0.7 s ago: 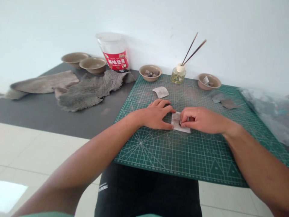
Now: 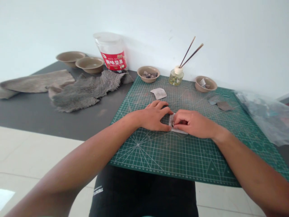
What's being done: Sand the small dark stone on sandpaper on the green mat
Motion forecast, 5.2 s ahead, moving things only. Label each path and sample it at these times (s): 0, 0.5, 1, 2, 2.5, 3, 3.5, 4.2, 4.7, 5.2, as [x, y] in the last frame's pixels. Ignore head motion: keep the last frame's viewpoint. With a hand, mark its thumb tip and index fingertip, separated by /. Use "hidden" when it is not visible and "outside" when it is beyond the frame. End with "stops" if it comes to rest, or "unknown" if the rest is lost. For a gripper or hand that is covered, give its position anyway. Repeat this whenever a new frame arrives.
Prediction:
small dark stone: [173, 124] [176, 116] [172, 125] [174, 117] [177, 126] [176, 113] [174, 127] [173, 127] [177, 120] [172, 119]
right hand: [176, 124]/[177, 126] [177, 120]/[178, 121] [176, 124]/[179, 125] [178, 120]/[179, 121] [178, 126]/[179, 126] [179, 117]/[180, 118] [176, 127]/[178, 127] [177, 124]/[179, 125] [176, 123]/[177, 125] [177, 121]/[178, 123]

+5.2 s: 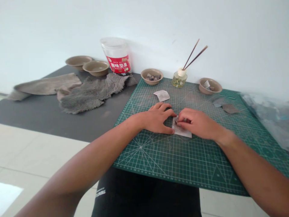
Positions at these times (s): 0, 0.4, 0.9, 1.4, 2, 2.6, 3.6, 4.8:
small dark stone: [176, 122] [181, 117] [180, 131] [180, 128] [181, 121] [176, 125] [178, 131] [181, 116]
right hand: [181, 124]/[182, 126] [183, 121]/[186, 122] [183, 129]/[185, 131] [181, 128]/[183, 129] [182, 127]/[184, 128] [181, 126]/[183, 127] [181, 130]/[183, 131] [182, 120]/[184, 121]

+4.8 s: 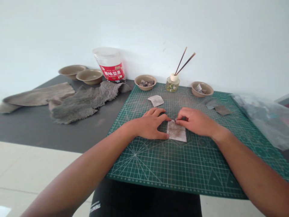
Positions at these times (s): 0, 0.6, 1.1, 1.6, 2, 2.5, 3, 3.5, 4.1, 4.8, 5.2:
small dark stone: [175, 121] [172, 132] [178, 123] [177, 136] [174, 132] [179, 128] [173, 130] [179, 124] [175, 122] [179, 126] [178, 134]
right hand: [177, 124]/[179, 126] [176, 131]/[178, 133] [179, 127]/[181, 129] [178, 135]/[181, 136] [177, 131]/[180, 133] [178, 130]/[181, 132] [177, 129]/[180, 132] [179, 128]/[181, 130] [179, 126]/[180, 127] [179, 130]/[181, 132] [177, 135]/[180, 136]

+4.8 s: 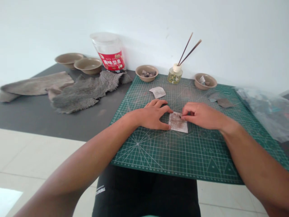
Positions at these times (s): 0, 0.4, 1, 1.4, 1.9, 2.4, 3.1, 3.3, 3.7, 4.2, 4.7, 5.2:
small dark stone: [181, 117] [179, 125] [178, 115] [180, 123] [175, 118] [179, 125] [176, 127] [180, 118] [177, 127] [175, 117] [179, 124] [175, 117]
right hand: [181, 121]/[183, 123] [178, 126]/[182, 127] [179, 119]/[182, 121] [180, 125]/[183, 126] [179, 120]/[181, 122] [179, 127]/[181, 128] [178, 126]/[181, 127] [180, 122]/[183, 124] [178, 125]/[180, 127] [179, 119]/[181, 121] [178, 125]/[180, 126] [179, 119]/[181, 120]

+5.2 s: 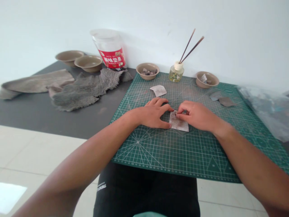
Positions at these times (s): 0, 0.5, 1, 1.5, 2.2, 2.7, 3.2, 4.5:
small dark stone: [176, 115] [179, 119] [177, 116] [178, 124] [177, 123] [177, 115] [179, 122] [182, 121]
right hand: [180, 117]/[181, 118] [179, 119]/[181, 121] [180, 118]/[181, 119] [179, 124]/[181, 125] [178, 122]/[181, 124] [180, 118]/[181, 120] [180, 123]/[182, 124] [181, 122]/[183, 123]

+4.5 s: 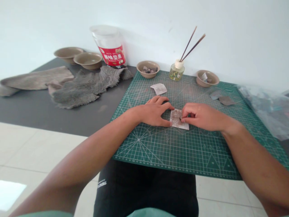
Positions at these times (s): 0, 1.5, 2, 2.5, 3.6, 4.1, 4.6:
small dark stone: [181, 119] [174, 116] [177, 111] [176, 119] [173, 120] [179, 112] [174, 119]
right hand: [180, 120]/[182, 121] [177, 118]/[179, 120] [180, 114]/[181, 116] [177, 120]/[179, 121] [177, 119]/[179, 121] [180, 115]/[181, 117] [178, 122]/[179, 124]

